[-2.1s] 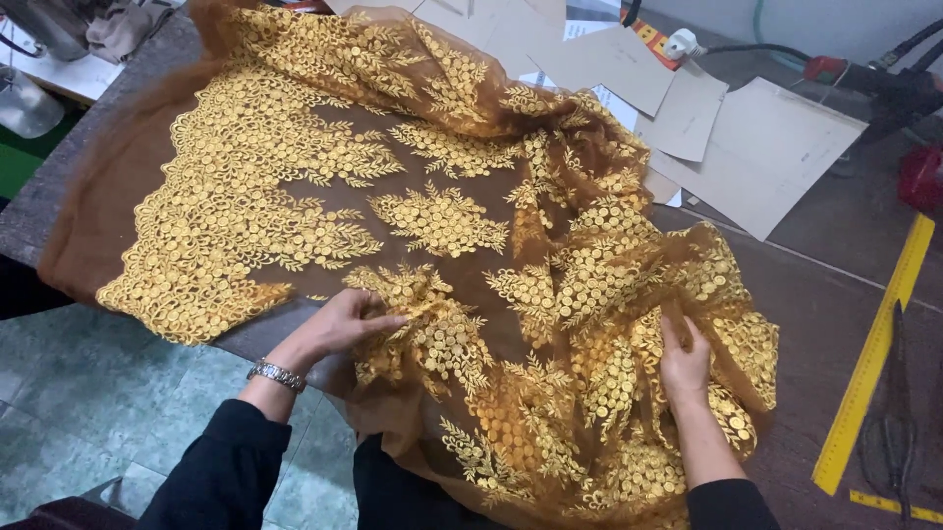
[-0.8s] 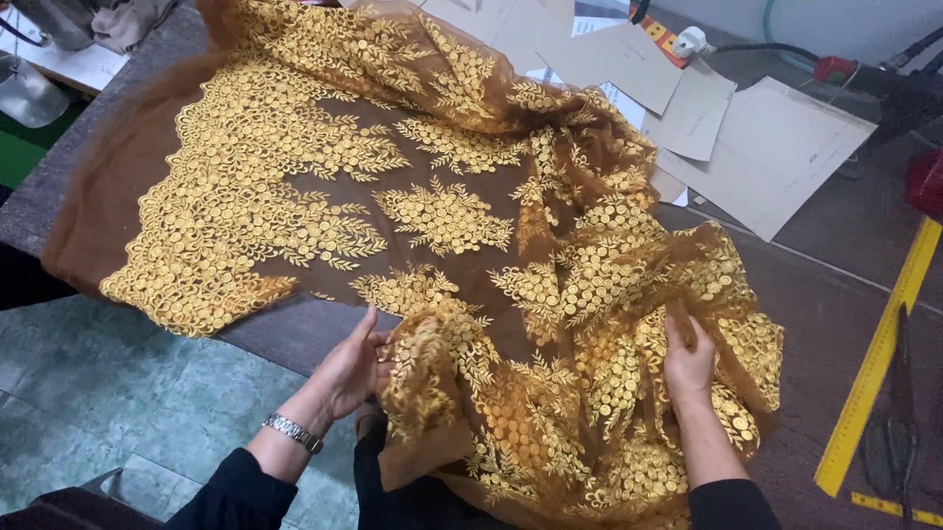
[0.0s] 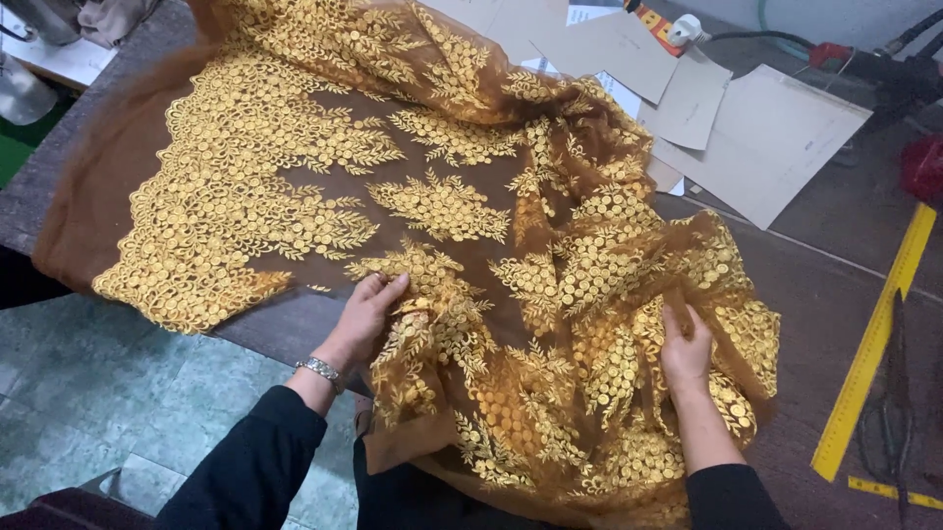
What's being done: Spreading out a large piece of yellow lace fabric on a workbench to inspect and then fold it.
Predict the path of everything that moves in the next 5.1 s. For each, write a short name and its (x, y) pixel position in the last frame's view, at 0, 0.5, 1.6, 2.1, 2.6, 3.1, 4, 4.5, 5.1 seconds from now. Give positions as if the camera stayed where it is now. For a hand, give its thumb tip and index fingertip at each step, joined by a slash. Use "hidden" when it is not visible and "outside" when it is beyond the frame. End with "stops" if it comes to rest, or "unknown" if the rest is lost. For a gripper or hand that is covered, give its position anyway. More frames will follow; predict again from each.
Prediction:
left hand: (410, 268)/(403, 291) (435, 342)/(421, 331) (417, 367)/(401, 375) (382, 366)/(390, 353) (300, 289)/(297, 267) (208, 269)/(190, 246) (174, 206)/(165, 181) (190, 203)/(186, 168) (186, 190)/(187, 153)
right hand: (668, 314)/(668, 311) (666, 312)/(666, 310) (661, 310)/(659, 309) (666, 313)/(664, 311) (666, 314)/(666, 312) (660, 309)/(668, 305) (626, 331)/(647, 325) (626, 336)/(648, 326) (627, 327)/(645, 321)

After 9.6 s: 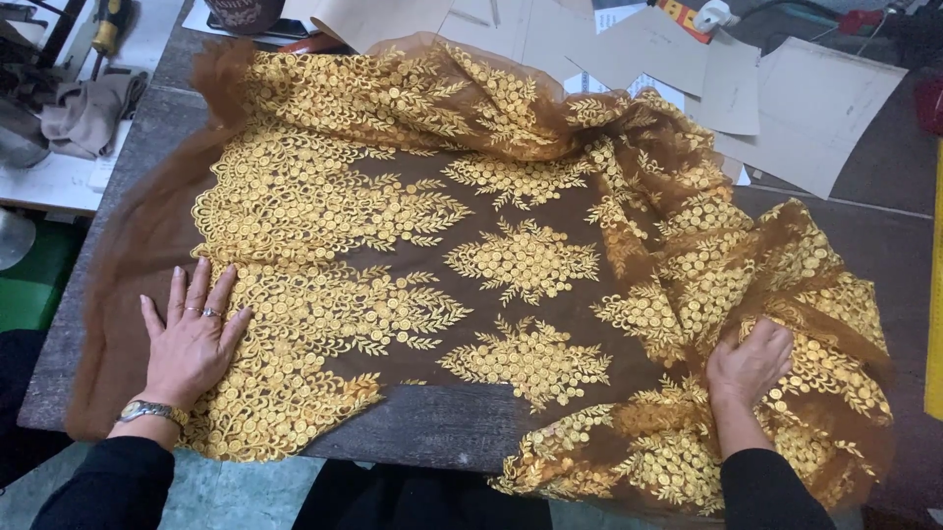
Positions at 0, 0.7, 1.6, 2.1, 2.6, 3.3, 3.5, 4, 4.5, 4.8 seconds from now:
yellow embroidered lace fabric on brown mesh: (523, 261) (523, 259) (532, 261) (544, 263) (582, 267) (667, 283) (676, 277) (680, 271) (707, 258) (721, 289)
right hand: (735, 333)/(752, 327) (735, 335)/(753, 328) (768, 327)/(763, 326) (878, 360)/(871, 359) (889, 359)/(881, 342) outside outside outside outside (908, 450)/(877, 414)

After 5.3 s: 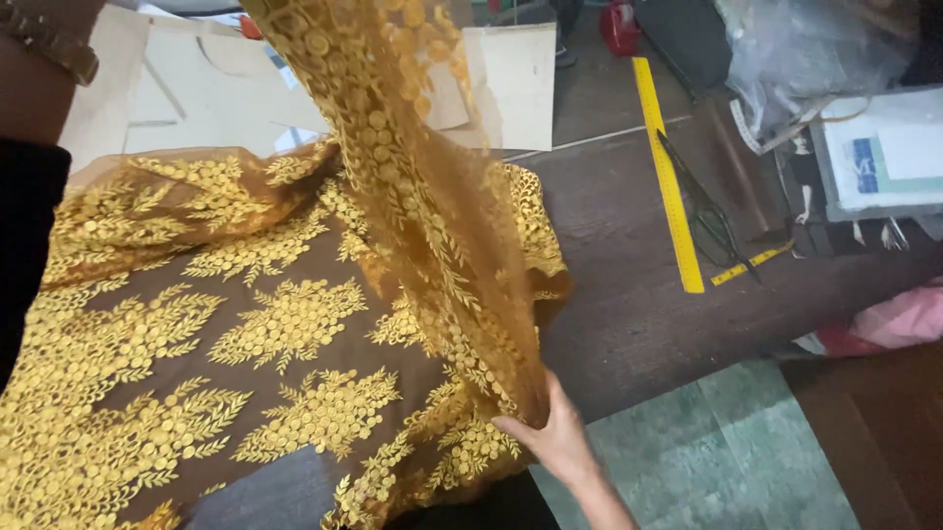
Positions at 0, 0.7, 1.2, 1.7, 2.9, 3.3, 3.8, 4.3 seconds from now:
yellow embroidered lace fabric on brown mesh: (292, 321) (171, 374) (139, 409) (155, 409) (288, 324) (335, 321) (262, 321) (287, 304)
small brown mesh scrap: hidden (528, 240) (528, 240) (528, 240) (528, 240) (528, 240) (528, 240) (563, 241)
left hand: (424, 103)/(407, 116) (207, 252)/(184, 256) (307, 292)/(319, 308) (328, 299)/(322, 311) (493, 243)/(498, 195) (381, 210)/(375, 187) (359, 299)/(368, 267) (547, 220)/(553, 208)
right hand: (497, 419)/(535, 362) (396, 351)/(426, 228) (324, 310)/(310, 298) (306, 341)/(308, 322) (901, 451)/(871, 417) (754, 336)/(741, 310) (569, 335)/(592, 334) (562, 342)/(588, 363)

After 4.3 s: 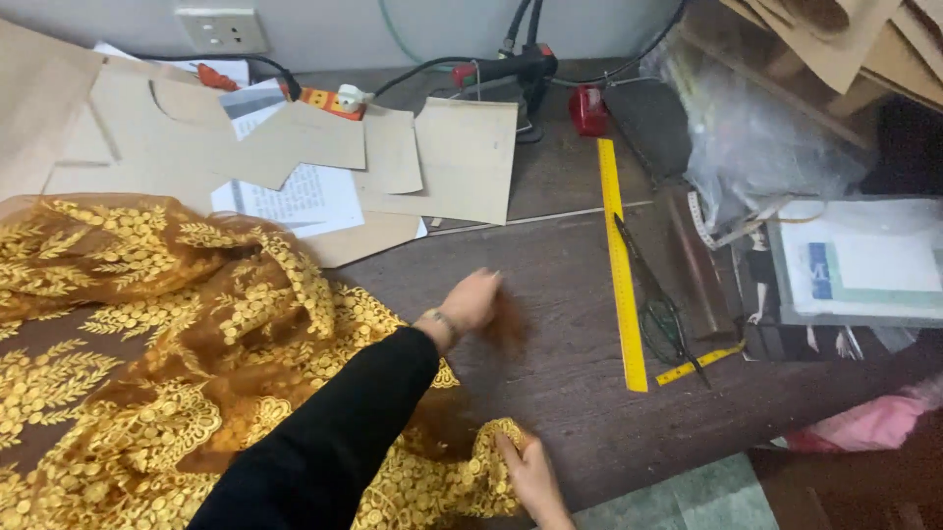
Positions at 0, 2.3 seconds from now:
yellow embroidered lace fabric on brown mesh: (192, 368) (163, 370)
left hand: (493, 295)/(502, 283) outside
right hand: (496, 429)/(520, 456) (330, 376)/(350, 367)

